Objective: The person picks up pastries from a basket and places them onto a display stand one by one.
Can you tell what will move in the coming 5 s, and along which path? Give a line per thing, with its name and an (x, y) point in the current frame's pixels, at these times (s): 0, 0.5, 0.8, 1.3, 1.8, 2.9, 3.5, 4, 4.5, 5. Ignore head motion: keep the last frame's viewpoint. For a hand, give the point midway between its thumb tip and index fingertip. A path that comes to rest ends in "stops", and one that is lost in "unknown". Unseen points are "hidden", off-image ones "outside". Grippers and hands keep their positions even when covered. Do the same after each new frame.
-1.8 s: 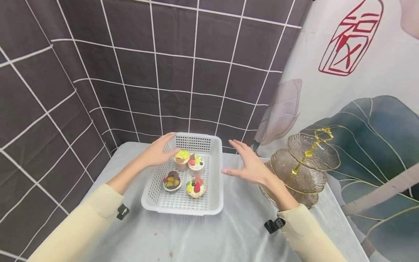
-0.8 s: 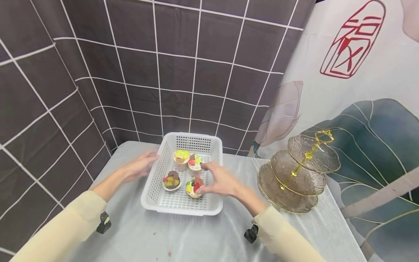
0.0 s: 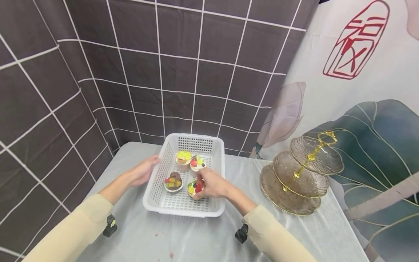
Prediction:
cream cupcake with strawberry and fruit: (196, 189) (195, 189) (195, 189) (195, 190) (194, 189) (216, 178) (254, 164) (287, 152) (318, 153) (345, 156)
right hand: (197, 190) (197, 190) (198, 193) (198, 191) (196, 189) (219, 178) (259, 163) (294, 151) (326, 152) (358, 154)

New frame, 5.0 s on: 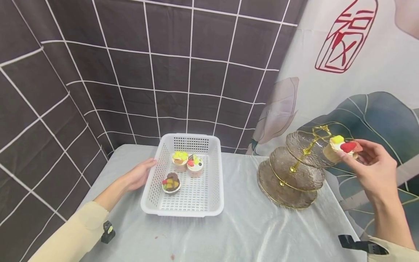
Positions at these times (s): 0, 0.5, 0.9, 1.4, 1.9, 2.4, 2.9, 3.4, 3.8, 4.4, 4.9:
cream cupcake with strawberry and fruit: (340, 149) (334, 147) (327, 147) stops
right hand: (352, 147) (347, 145) (338, 144) (337, 144) (344, 140) (339, 132) (287, 138) (241, 150) (222, 155) (194, 167) (178, 172)

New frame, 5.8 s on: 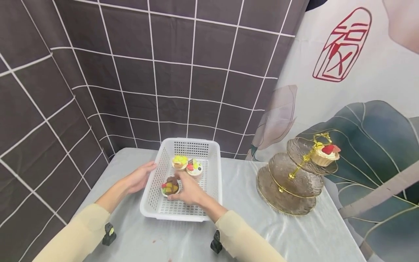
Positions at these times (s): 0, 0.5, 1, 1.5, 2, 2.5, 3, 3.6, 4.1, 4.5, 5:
chocolate cupcake with yellow fruit: (170, 187) (171, 188) (168, 192) (167, 193) (167, 193) (166, 195) (166, 194) (165, 195) (167, 193) (181, 188) (204, 187)
right hand: (173, 185) (173, 191) (173, 197) (173, 198) (172, 199) (171, 200) (171, 199) (167, 199) (168, 198) (182, 192) (205, 191)

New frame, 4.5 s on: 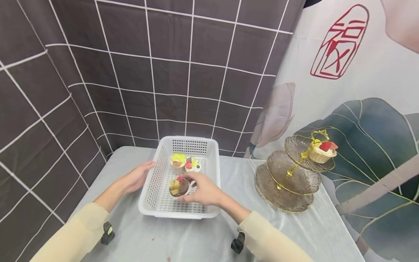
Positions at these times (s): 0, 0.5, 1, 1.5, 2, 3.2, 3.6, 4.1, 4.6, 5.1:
chocolate cupcake with yellow fruit: (179, 186) (202, 185) (219, 180) (235, 174) (253, 166) (307, 147) (307, 147) (306, 148) stops
right hand: (181, 190) (203, 188) (222, 184) (239, 177) (257, 169) (312, 150) (313, 152) (311, 153) (308, 153) (307, 153)

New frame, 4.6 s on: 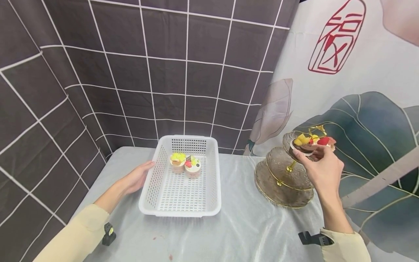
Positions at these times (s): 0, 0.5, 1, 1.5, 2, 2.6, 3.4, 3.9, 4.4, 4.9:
right hand: (307, 149) (306, 149) (310, 151) (314, 145) (271, 145) (236, 151) (209, 155) (201, 155) (196, 160) (194, 164)

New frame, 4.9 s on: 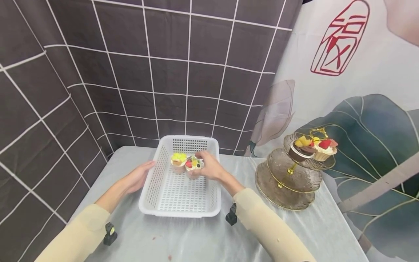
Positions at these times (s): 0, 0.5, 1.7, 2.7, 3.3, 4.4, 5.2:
pink cupcake with white frosting and fruit: (194, 166) (194, 165) (192, 164) (191, 167) (194, 170) (227, 165) (272, 167)
right hand: (195, 164) (194, 163) (194, 164) (195, 170) (197, 172) (230, 167) (275, 169)

